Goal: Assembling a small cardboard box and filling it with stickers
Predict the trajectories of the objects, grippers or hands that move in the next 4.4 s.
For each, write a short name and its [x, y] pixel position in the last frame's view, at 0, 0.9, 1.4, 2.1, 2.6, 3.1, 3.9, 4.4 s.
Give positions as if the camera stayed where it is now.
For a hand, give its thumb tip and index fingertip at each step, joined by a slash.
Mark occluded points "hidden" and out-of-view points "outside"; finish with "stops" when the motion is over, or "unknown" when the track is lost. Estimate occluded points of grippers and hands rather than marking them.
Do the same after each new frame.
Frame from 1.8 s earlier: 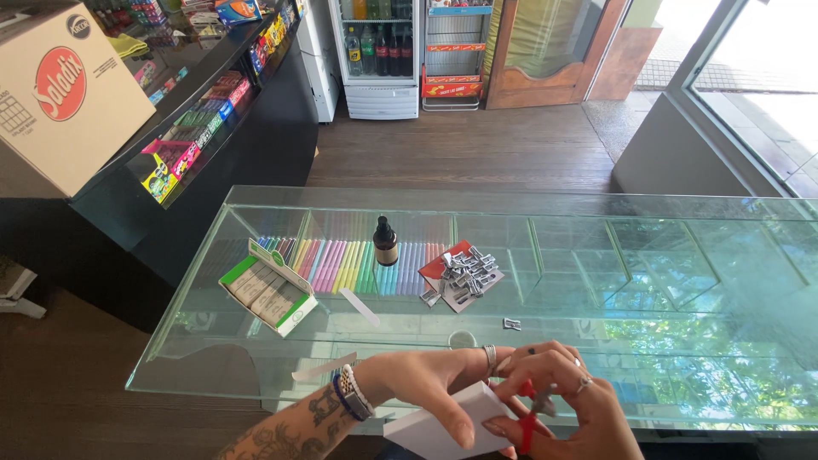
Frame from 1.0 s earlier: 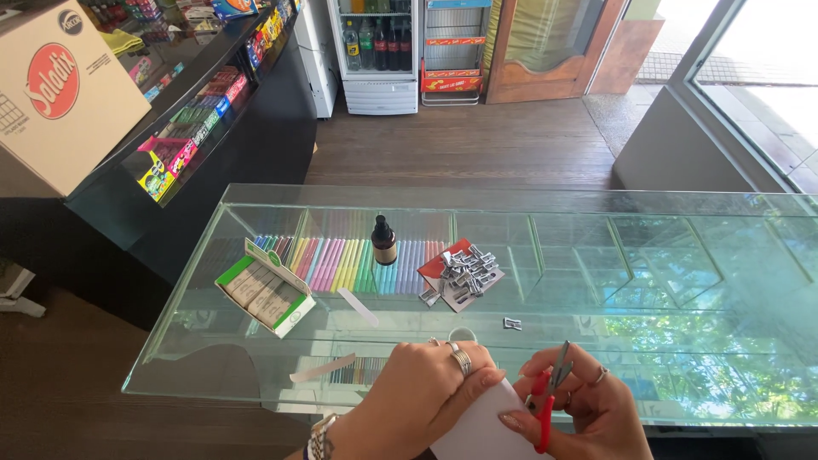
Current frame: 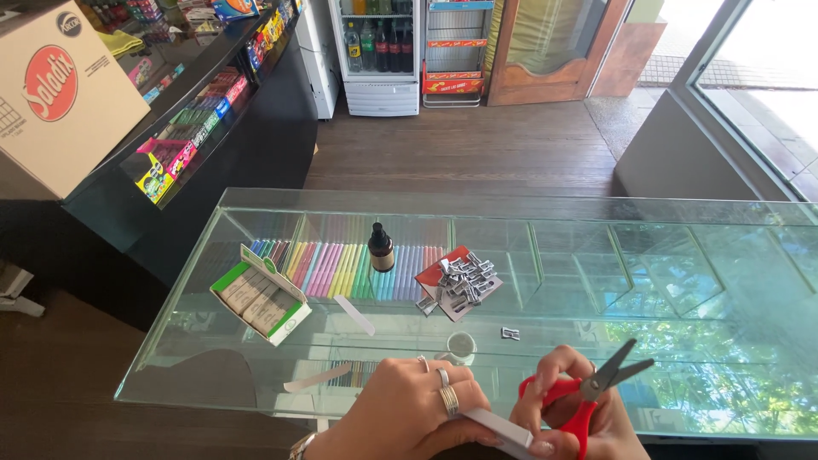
small white cardboard box: [498, 432] [493, 422] [493, 416] [493, 418] [528, 409] [527, 418] [518, 411] [526, 401]
red-handled scissors: [584, 394] [575, 412] [579, 423] [572, 423] [618, 427] [621, 434] [597, 428] [622, 426]
left hand: [491, 424]/[479, 412] [491, 416]/[497, 377] [480, 387]/[504, 361] [507, 413]/[520, 377] [493, 384]/[490, 363] [495, 394]/[489, 381] [517, 407]/[522, 365] [480, 375]/[477, 365]
right hand: [532, 441]/[544, 392] [507, 411]/[535, 386] [518, 429]/[545, 400] [538, 435]/[539, 408] [559, 434]/[592, 413] [562, 451]/[595, 427] [560, 451]/[571, 421] [561, 440]/[598, 414]

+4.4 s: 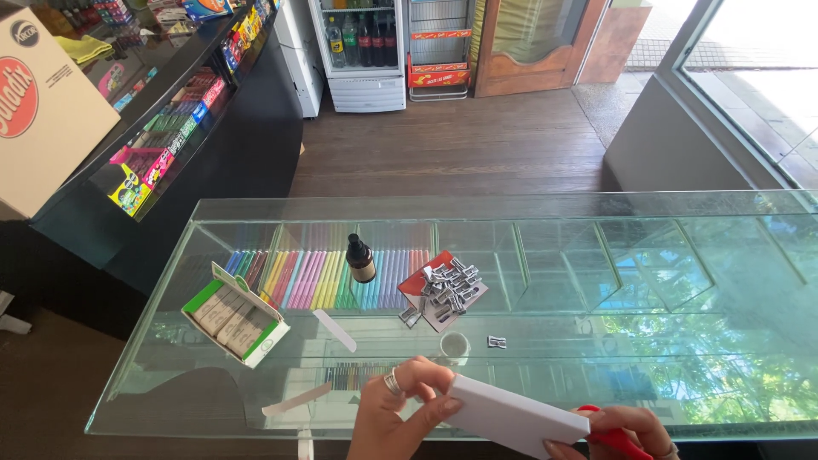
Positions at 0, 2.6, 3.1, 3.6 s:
small white cardboard box: [514, 417] [416, 407] stops
red-handled scissors: [613, 440] [609, 383] stops
clear tape roll: [305, 447] outside outside outside
left hand: [461, 399]/[458, 388] outside outside outside/[418, 458]
right hand: [552, 455]/[588, 427] outside outside [437, 459]/outside

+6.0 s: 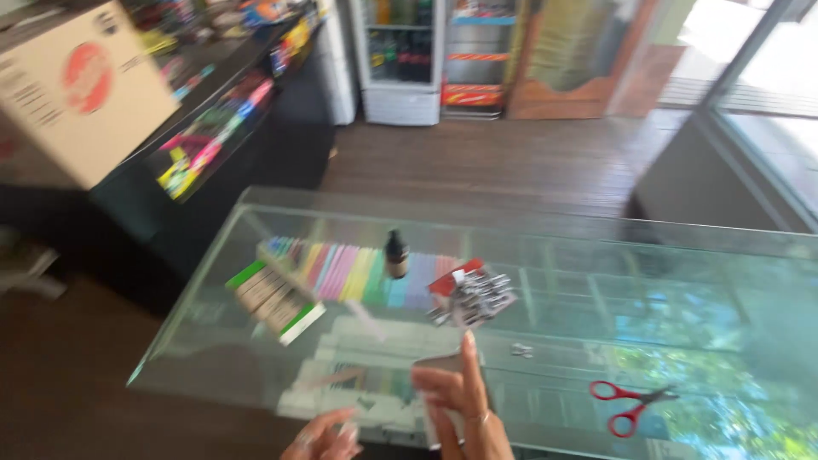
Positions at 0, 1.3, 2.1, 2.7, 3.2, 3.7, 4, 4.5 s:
small white cardboard box: [441, 390] [441, 390] [441, 390] [441, 390] [441, 390] [441, 390] [471, 382] [475, 371]
clear tape roll: hidden [341, 442] [340, 441] [360, 409] stops
piece of clear tape: [461, 319] [359, 374] [360, 361] [375, 367] [578, 432] outside outside outside
right hand: [434, 403]/[472, 340] [375, 445]/[370, 373] [380, 434]/[363, 368] [402, 424]/[381, 367] [588, 459]/[597, 446] outside outside outside

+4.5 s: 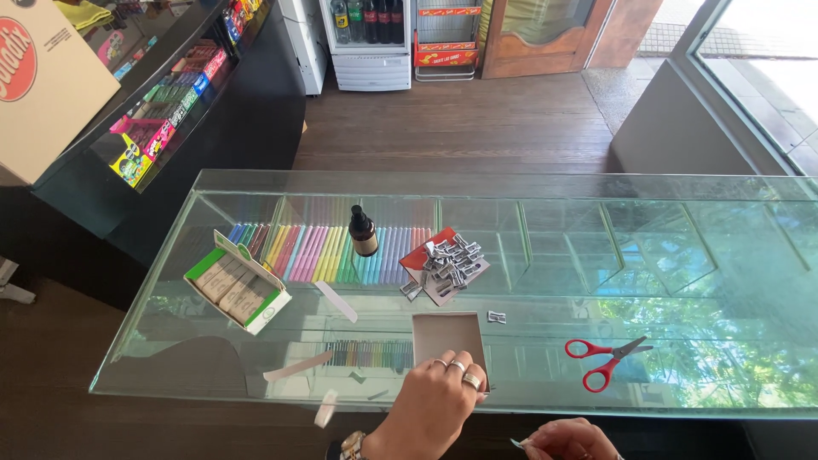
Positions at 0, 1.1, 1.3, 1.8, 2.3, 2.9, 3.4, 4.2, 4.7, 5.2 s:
small white cardboard box: [449, 349] [477, 357] [480, 353] [476, 357] [477, 357] [474, 356] [478, 371] [471, 362] [471, 350] [467, 349]
piece of clear tape: [519, 443] [498, 321] [495, 312] [487, 320] [512, 359] [523, 356] [505, 349] [526, 373] [511, 408] [516, 391]
left hand: [481, 391]/[467, 389] [483, 414]/[470, 402] [472, 409]/[456, 406] [471, 427]/[457, 327] [481, 429]/[490, 319] [485, 426]/[481, 297] [487, 442]/[492, 306] [489, 440]/[477, 297] [486, 422]/[473, 285] [483, 413]/[469, 282]
right hand: [517, 449]/[535, 432] [472, 363]/[525, 329] [462, 361]/[509, 324] [457, 360]/[501, 326] [509, 394]/[551, 370] [503, 425]/[548, 368] [500, 409]/[536, 354] [538, 406]/[558, 383] [521, 444]/[543, 419] [511, 418]/[556, 380]

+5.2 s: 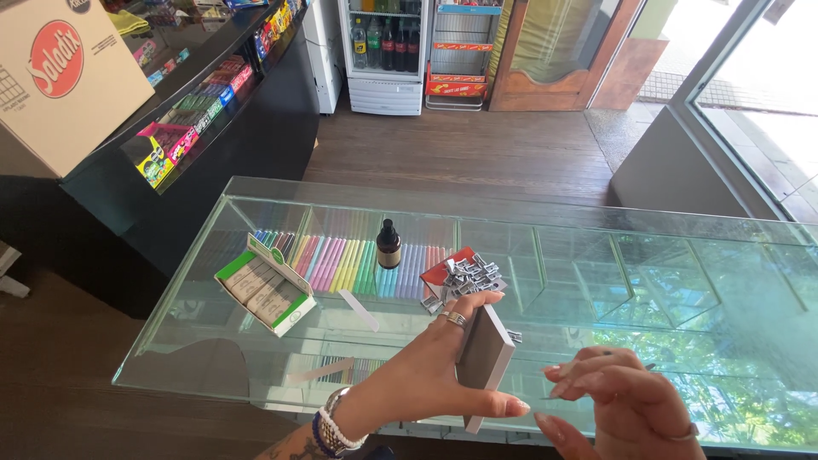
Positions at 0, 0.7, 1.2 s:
piece of clear tape: [546, 395] [521, 368] [517, 358]
right hand: [540, 421]/[586, 385] [524, 394]/[553, 347] [520, 385]/[550, 339]

